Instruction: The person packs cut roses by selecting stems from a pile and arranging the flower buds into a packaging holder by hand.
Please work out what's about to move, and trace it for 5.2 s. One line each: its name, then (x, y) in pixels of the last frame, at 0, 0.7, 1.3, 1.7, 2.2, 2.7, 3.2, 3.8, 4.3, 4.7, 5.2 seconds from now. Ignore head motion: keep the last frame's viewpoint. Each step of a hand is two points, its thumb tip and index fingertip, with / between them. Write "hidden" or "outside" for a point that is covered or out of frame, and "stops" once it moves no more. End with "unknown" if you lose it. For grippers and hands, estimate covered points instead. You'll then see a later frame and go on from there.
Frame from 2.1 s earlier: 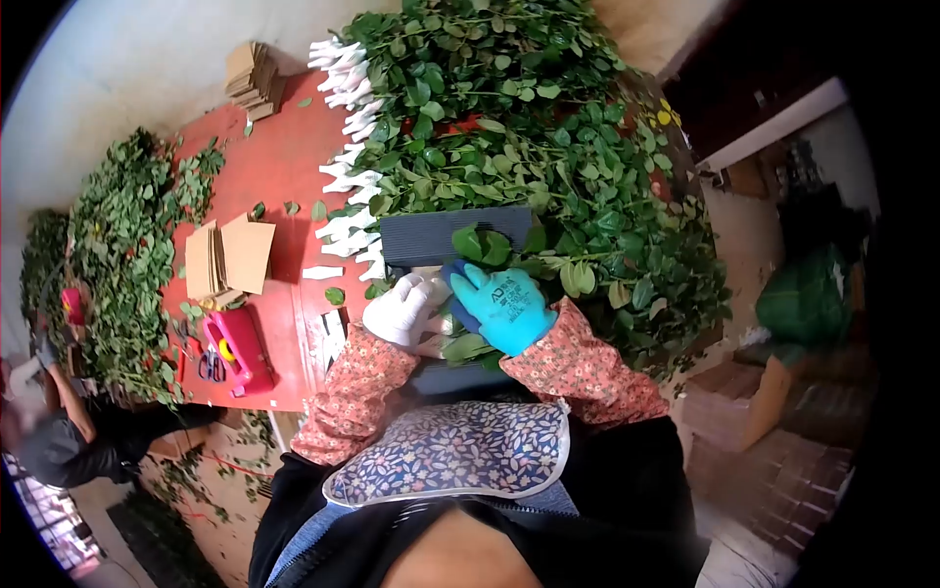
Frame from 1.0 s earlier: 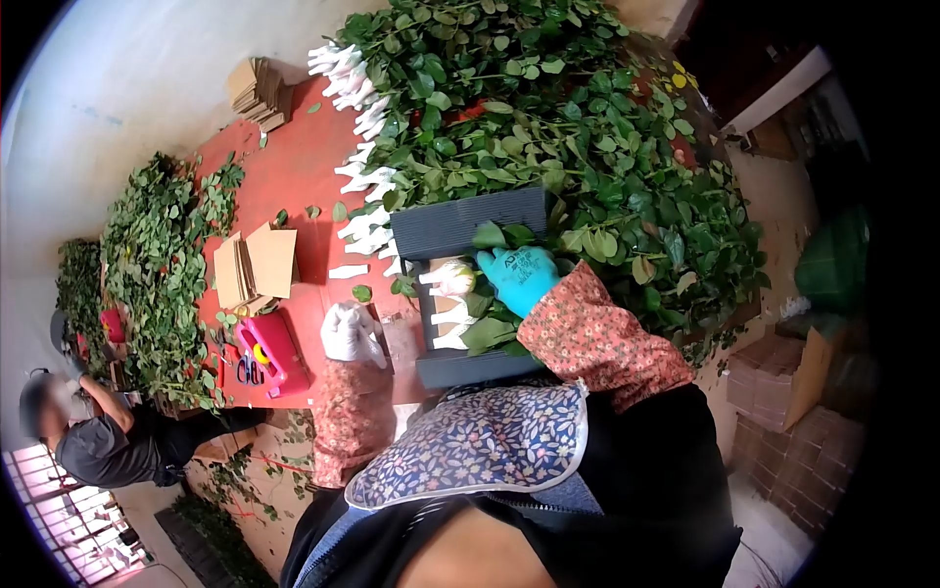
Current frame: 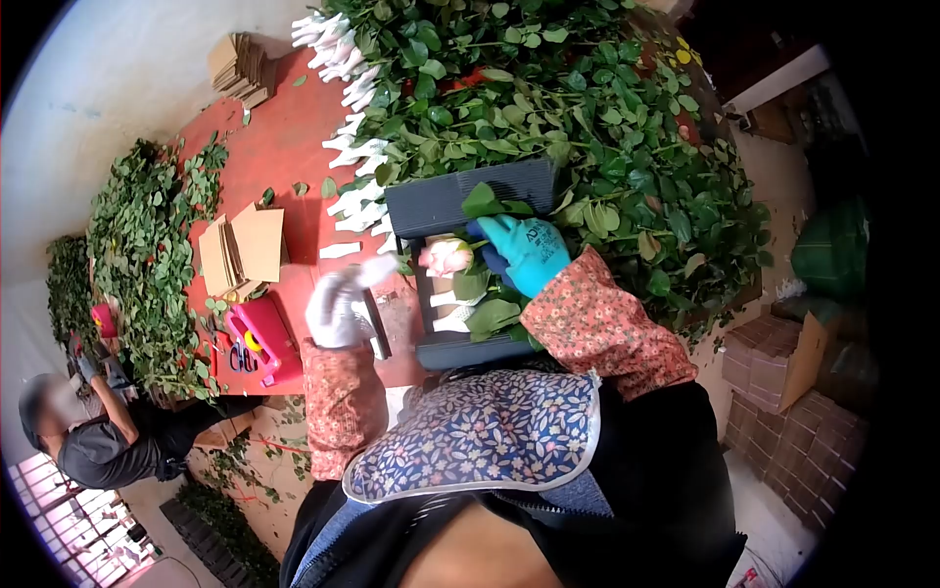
white mesh bud sleeve: (452, 320) (452, 320) (452, 320) (452, 320) (457, 323) (450, 323) (348, 426) hidden hidden hidden hidden
left hand: (365, 284)/(371, 276) (413, 277)/(409, 283) (398, 299)/(392, 298) (423, 305)/(416, 299) (433, 324)/(427, 309) (421, 325)/(423, 322) (347, 432)/(345, 432) (457, 342)/(467, 328) (422, 327)/(423, 315) (431, 322)/(433, 308) (446, 351)/(456, 331)
right hand: (489, 252)/(482, 228) (503, 267)/(494, 257) (507, 281)/(476, 273) (503, 283)/(477, 271) (478, 317)/(464, 294) (505, 314)/(501, 309) (509, 317)/(500, 308) (506, 318)/(503, 307) (489, 313)/(497, 281) (484, 314)/(498, 280) (492, 301)/(496, 286)

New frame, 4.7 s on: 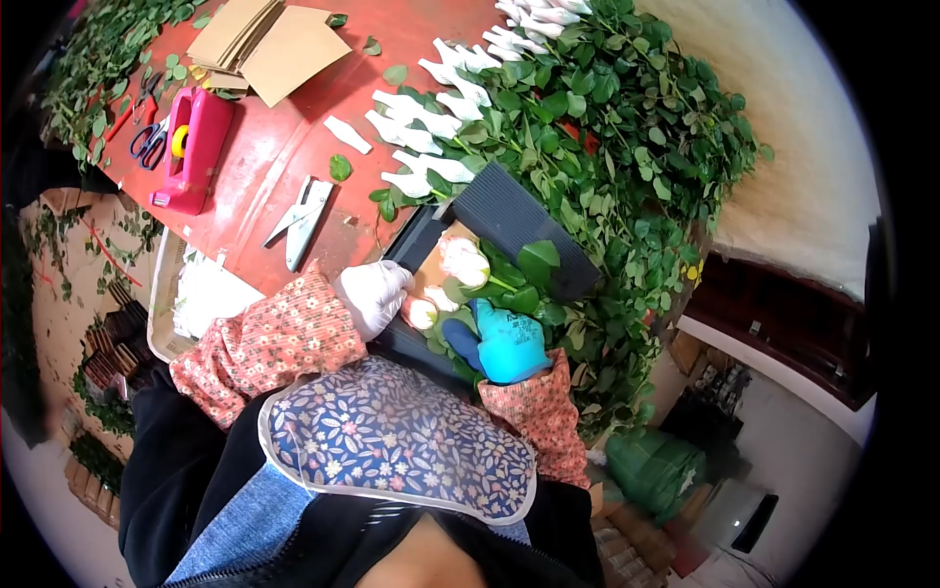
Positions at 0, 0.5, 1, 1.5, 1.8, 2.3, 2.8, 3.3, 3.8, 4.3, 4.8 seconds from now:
large pink and cream rose: (467, 263) (467, 263) (467, 263) (467, 263) (467, 263) (467, 263) (467, 263) (464, 256) (463, 291) (445, 329) (445, 329)
small pink rose: (441, 300) (441, 300) (429, 292) (435, 286) (424, 290) (433, 280) (442, 269) hidden hidden hidden hidden
left hand: (398, 294)/(409, 284) (407, 343)/(433, 335) (408, 351)/(427, 335) (407, 346)/(427, 334) (408, 342)/(427, 332) (425, 320)/(437, 310) (418, 312)/(427, 300) (424, 313)/(449, 294) stops
right hand: (449, 328)/(478, 309) (466, 325)/(479, 315) (453, 314)/(462, 301) (461, 317)/(462, 305) (453, 320)/(453, 308) (464, 310)/(472, 298) (472, 295)/(476, 285) (460, 303)/(459, 274) (488, 315)/(492, 294) (490, 281)/(493, 252) (482, 289)/(485, 270)

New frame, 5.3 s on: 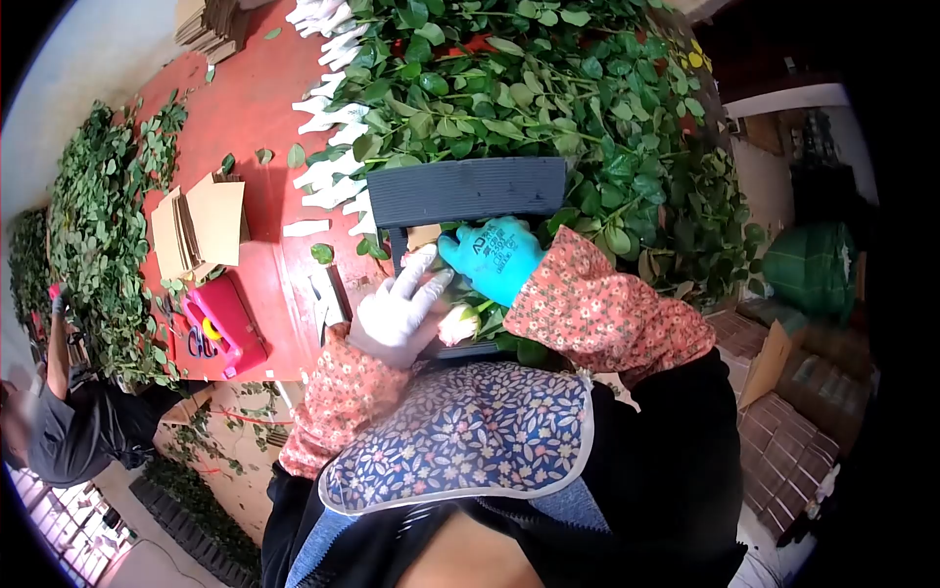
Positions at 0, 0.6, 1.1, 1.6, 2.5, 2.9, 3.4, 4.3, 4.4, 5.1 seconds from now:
large pink and cream rose: (458, 323) (453, 315) (420, 236) (425, 234) (420, 237) (432, 229) stops
left hand: (431, 320)/(445, 276) (439, 321)/(449, 278) (435, 325)/(440, 277) (436, 325)/(443, 279) (437, 325)/(441, 277) (359, 301)/(379, 288) (387, 339)/(398, 321) (432, 323)/(440, 291) (432, 315)/(437, 278) (430, 297)/(438, 251)
right hand: (467, 265)/(455, 242) (502, 297)/(487, 284) (467, 240)/(462, 222) (465, 239)/(462, 226) (463, 252)/(446, 233) (455, 280)/(442, 252) (475, 270)/(460, 255) (472, 272)/(464, 256) (476, 274)/(457, 253) (477, 252)/(472, 235)

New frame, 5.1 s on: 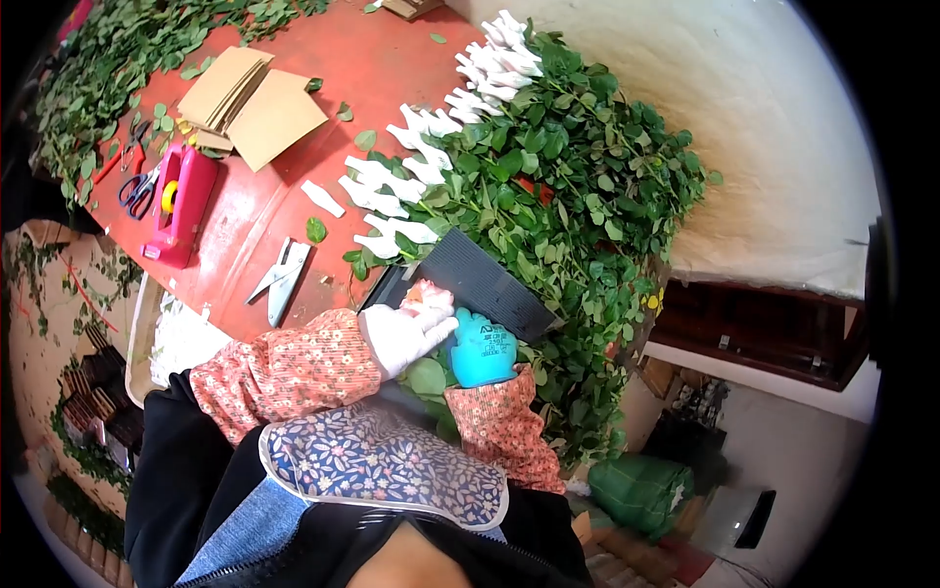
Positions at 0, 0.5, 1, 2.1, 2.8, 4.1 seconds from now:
brown cardboard sheet: (278, 121) (278, 121) (301, 113) (440, 324) (438, 328) (441, 306)
left hand: (417, 341)/(453, 316) (409, 332)/(447, 305) (296, 158)/(298, 112) (422, 322)/(433, 304) (422, 323)/(437, 296) (414, 379)/(428, 353)
right hand: (457, 332)/(462, 318) (459, 326)/(464, 321) (512, 351)/(523, 328) (454, 325)/(448, 342) (446, 391)/(444, 365) (446, 346)/(458, 337)

